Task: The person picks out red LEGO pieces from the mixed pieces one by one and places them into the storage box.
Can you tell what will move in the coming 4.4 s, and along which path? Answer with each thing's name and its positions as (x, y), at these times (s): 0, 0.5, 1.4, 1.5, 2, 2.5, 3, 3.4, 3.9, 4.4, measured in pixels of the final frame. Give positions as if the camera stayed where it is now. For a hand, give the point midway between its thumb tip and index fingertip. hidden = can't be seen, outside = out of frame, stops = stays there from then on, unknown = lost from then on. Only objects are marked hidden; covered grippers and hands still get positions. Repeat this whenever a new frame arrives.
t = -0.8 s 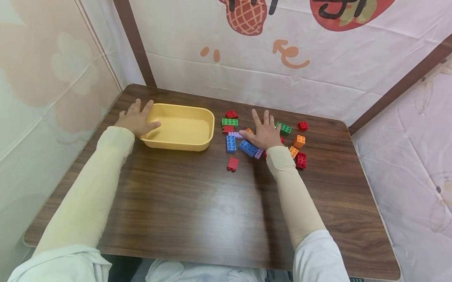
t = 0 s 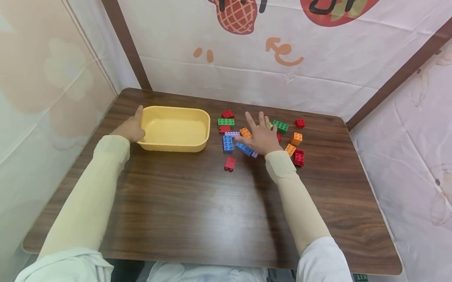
yellow plastic storage box: (174, 128) (173, 129) (176, 129) (177, 130) (182, 133) (184, 135) (183, 134) stops
small red LEGO brick: (230, 164) (230, 164) (226, 164) (226, 162) (234, 140) (223, 129) (207, 123) (189, 120) (171, 116) (164, 119)
left hand: (131, 117) (132, 117) (134, 119) (135, 119) (140, 122) (143, 124) stops
right hand: (232, 125) (218, 153) (214, 165) (214, 163) (221, 142) (212, 131) (198, 126) (181, 123) (162, 122) (157, 124)

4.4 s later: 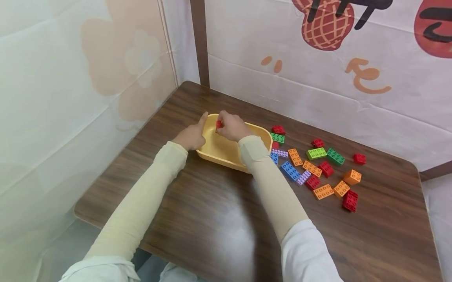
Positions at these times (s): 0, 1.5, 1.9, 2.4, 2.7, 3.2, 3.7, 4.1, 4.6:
small red LEGO brick: (219, 125) (211, 130) stops
small red LEGO brick: (275, 146) (275, 146) (275, 146) hidden hidden hidden (281, 138) (274, 131) (256, 126)
right hand: (209, 127) (231, 119) (255, 125) (261, 142) (261, 143) (264, 144) (268, 139) (262, 131) (243, 126)

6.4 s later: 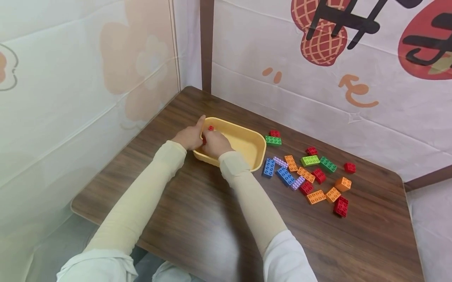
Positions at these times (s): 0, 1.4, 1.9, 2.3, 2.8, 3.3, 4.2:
large red LEGO brick: (342, 206) (342, 206) (342, 206) (342, 206) (346, 203) (347, 201) (351, 202)
right hand: (194, 142) (262, 134) (313, 154) (335, 174) (344, 193) (340, 198) (342, 197)

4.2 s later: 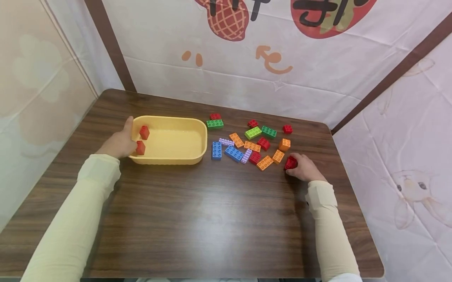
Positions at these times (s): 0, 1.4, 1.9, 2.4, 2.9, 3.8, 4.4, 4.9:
large red LEGO brick: (291, 163) (279, 149) (257, 139) (239, 135) (222, 131) (186, 131) (165, 135) (159, 141)
right hand: (279, 163) (267, 148) (244, 140) (227, 137) (210, 133) (173, 132) (153, 138) (146, 143)

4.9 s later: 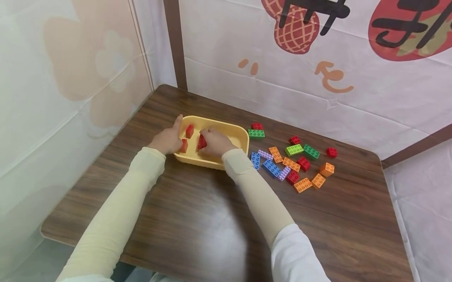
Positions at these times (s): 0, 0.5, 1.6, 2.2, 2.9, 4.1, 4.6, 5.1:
red curved LEGO brick: (258, 126) (258, 126) (255, 126) (269, 130) (282, 130) (259, 121) (240, 122) (221, 126)
right hand: (190, 142) (187, 141) (247, 124) (263, 130) (272, 130) (246, 122) (228, 123) (210, 127)

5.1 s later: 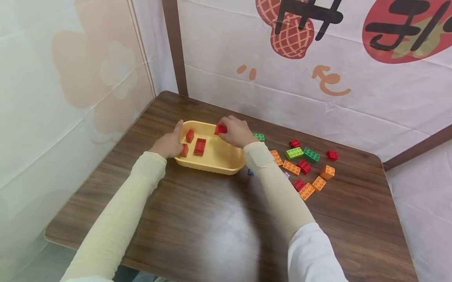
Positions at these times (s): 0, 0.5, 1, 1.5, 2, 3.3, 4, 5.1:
red curved LEGO brick: (221, 130) (215, 136) (213, 140) (213, 142) (217, 142) stops
red LEGO brick: (304, 167) (304, 167) (304, 167) (304, 167) (304, 167) (304, 164) (309, 162) (301, 153)
right hand: (210, 131) (205, 139) (206, 142) (204, 142) (217, 131) (295, 160) (297, 161) (289, 152)

